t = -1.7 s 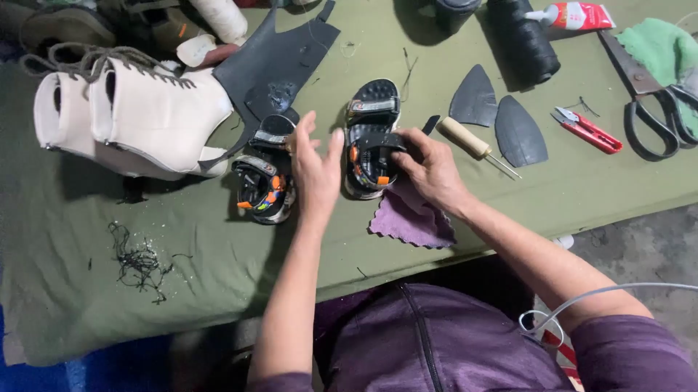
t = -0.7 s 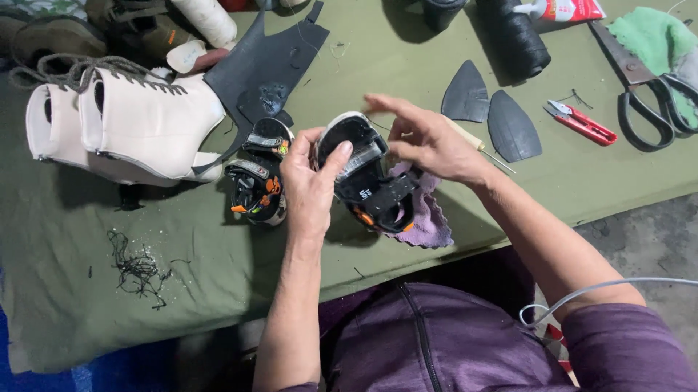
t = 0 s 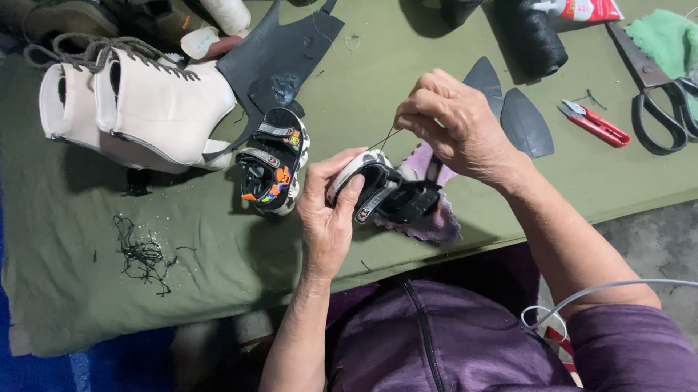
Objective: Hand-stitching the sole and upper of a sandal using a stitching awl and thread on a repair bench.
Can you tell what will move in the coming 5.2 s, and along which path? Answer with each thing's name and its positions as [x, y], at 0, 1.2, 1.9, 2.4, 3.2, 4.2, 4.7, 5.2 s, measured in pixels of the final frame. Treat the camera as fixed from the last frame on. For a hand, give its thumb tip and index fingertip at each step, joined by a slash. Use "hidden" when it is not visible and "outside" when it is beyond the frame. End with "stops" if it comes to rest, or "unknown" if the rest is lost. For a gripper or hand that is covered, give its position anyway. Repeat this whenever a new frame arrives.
black child's sandal with white sole and orange trim: [382, 192] [362, 177] [369, 181] [376, 172] [381, 185] [380, 175] [376, 177] [374, 169]
wooden-handled stitching awl: hidden [459, 128] [455, 183] [440, 198] [386, 142] [411, 115] [397, 126] [361, 244]
strand of black stitching thread: [386, 137] hidden hidden hidden hidden hidden hidden [342, 207]
left hand: [360, 177]/[354, 157] [324, 186]/[310, 179] [345, 186]/[332, 169] [345, 176]/[331, 158] [363, 180]/[356, 163] [355, 172]/[347, 154] [351, 172]/[341, 154] [346, 166]/[335, 155]
right hand: [398, 117]/[403, 119] [471, 143]/[475, 129] [447, 195]/[458, 173] [430, 209]/[432, 199] [379, 180]/[385, 174] [397, 153]/[404, 152] [388, 159]/[398, 149] [361, 245]/[364, 236]

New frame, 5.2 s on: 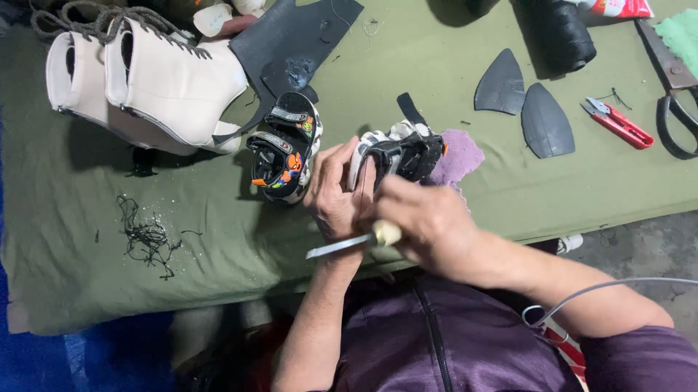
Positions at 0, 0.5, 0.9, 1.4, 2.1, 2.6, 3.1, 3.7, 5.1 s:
black child's sandal with white sole and orange trim: [397, 157] [395, 155] [392, 156] [394, 156] [396, 165] [397, 163] [400, 168] [404, 168] [429, 163]
wooden-handled stitching awl: [378, 234] [379, 299] [442, 198] [432, 179] [417, 190] [414, 191] [412, 204] [404, 203] [456, 199]
strand of black stitching thread: [363, 194] [356, 226] hidden hidden hidden hidden hidden hidden hidden
left hand: [367, 152]/[357, 140] [361, 155]/[348, 141] [353, 158]/[348, 152] [357, 158]/[347, 148] [361, 169]/[349, 161] [361, 169]/[351, 164] [362, 178]/[358, 178] [356, 182]/[344, 175] [386, 186]/[361, 152]
right hand: [378, 235]/[382, 226] [368, 284]/[368, 272] [449, 206]/[428, 190] [441, 196]/[432, 172] [421, 194]/[406, 177] [419, 196]/[402, 178] [414, 209]/[400, 190] [408, 205]/[398, 188] [460, 206]/[449, 186]

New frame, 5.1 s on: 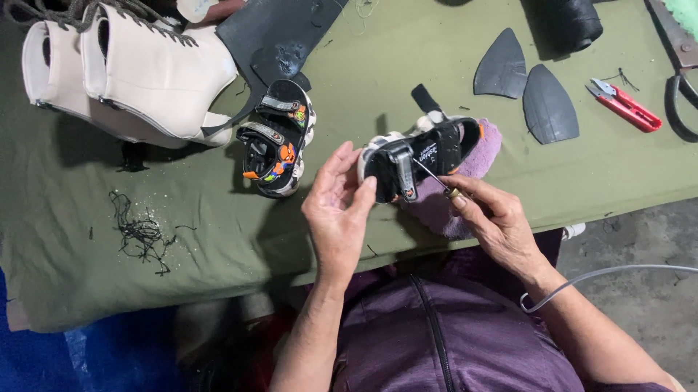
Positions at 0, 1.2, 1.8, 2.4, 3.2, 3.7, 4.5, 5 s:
black child's sandal with white sole and orange trim: [420, 155] [434, 150] [441, 151] [434, 151] [439, 148] [437, 147] [423, 144] [427, 143]
wooden-handled stitching awl: [449, 191] [431, 186] [432, 183] [420, 181] [423, 183] [418, 182] [401, 176] [418, 185]
left hand: [376, 180]/[349, 145] [394, 170]/[366, 133] [404, 176]/[387, 143] [394, 171]/[374, 154] [396, 170]/[382, 167] [393, 170]/[380, 170] [379, 168]/[373, 165] [383, 168]/[378, 168]
right hand: [454, 197]/[442, 177] [447, 211]/[433, 182] [455, 213]/[432, 187] [441, 211]/[423, 185] [447, 216]/[426, 188] [444, 212]/[420, 186] [427, 202]/[400, 179] [425, 185]/[404, 173]

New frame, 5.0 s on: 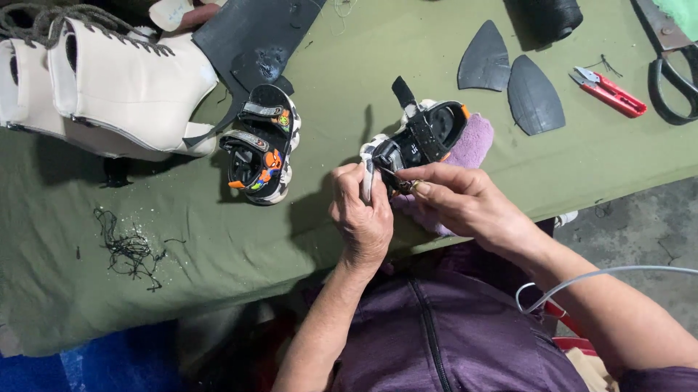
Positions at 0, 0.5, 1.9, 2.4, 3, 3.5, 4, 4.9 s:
black child's sandal with white sole and orange trim: [414, 142] [421, 139] [419, 138] [403, 143] [398, 138] [414, 126] [430, 130] [384, 137]
wooden-handled stitching awl: [408, 185] [416, 191] [407, 184] [388, 184] [384, 185] [413, 182] [429, 184] [373, 181]
left hand: [371, 169]/[367, 170] [400, 176]/[380, 178] [383, 174]/[364, 176] [366, 175]/[353, 179] [363, 168]/[348, 165] [397, 175]/[379, 172] [416, 178]/[394, 177] [347, 175]/[343, 173]
right hand: [415, 185]/[393, 173] [426, 208]/[415, 185] [420, 201]/[407, 180] [401, 200]/[388, 181] [387, 194]/[378, 170] [422, 205]/[416, 178] [438, 205]/[433, 179] [389, 200]/[375, 181]

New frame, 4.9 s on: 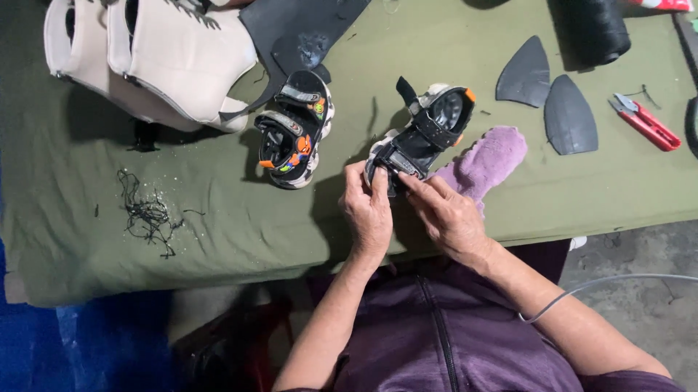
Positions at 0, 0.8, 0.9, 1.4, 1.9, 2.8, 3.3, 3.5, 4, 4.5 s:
black child's sandal with white sole and orange trim: [420, 136] [412, 131] [412, 129] [441, 116] [436, 125] [417, 113] [415, 120] [417, 122] [418, 123] [432, 120]
wooden-handled stitching awl: [401, 177] [391, 168] [391, 167] [421, 178] [420, 169] hidden hidden hidden hidden [408, 169]
left hand: [377, 168]/[373, 166] [370, 160]/[367, 157] [369, 159]/[366, 156] [403, 162]/[396, 153] [393, 162]/[387, 159] [378, 162]/[375, 168] [380, 162]/[373, 164] [380, 162]/[376, 164] [382, 162]/[378, 166] [396, 161]/[388, 156]
right hand: [414, 198]/[404, 178] [405, 186]/[393, 168] [403, 184]/[392, 167] [428, 194]/[423, 173] [436, 190]/[425, 173] [408, 154]/[416, 166] [410, 157]/[418, 166] [402, 165]/[398, 163] [420, 167]/[402, 166] [414, 191]/[409, 168]

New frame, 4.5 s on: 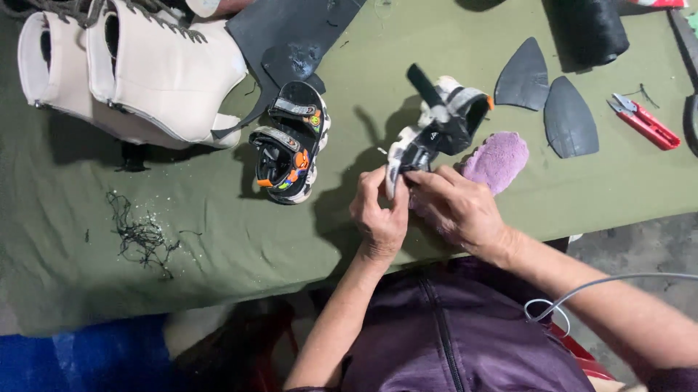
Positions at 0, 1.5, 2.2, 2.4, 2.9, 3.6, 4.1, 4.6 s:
black child's sandal with white sole and orange trim: [433, 131] [464, 155] [469, 160] [469, 161] [466, 161] stops
wooden-handled stitching awl: [410, 181] [456, 197] [458, 201] [457, 202] [455, 201] [454, 202] stops
strand of black stitching thread: hidden [437, 182] [449, 191] [455, 179] [450, 175] [437, 184] [440, 184] [438, 178]
left hand: [398, 175]/[390, 170] [433, 183]/[435, 176] [440, 185]/[442, 188] [449, 174]/[443, 175] [447, 162]/[440, 170] [432, 179]/[428, 183] [434, 177]/[433, 180] [432, 171]/[431, 174]
right hand: [417, 203]/[411, 180] [463, 212]/[461, 194] [463, 215]/[459, 196] [462, 215]/[458, 198] [460, 217]/[457, 198] [458, 218]/[455, 199] stops

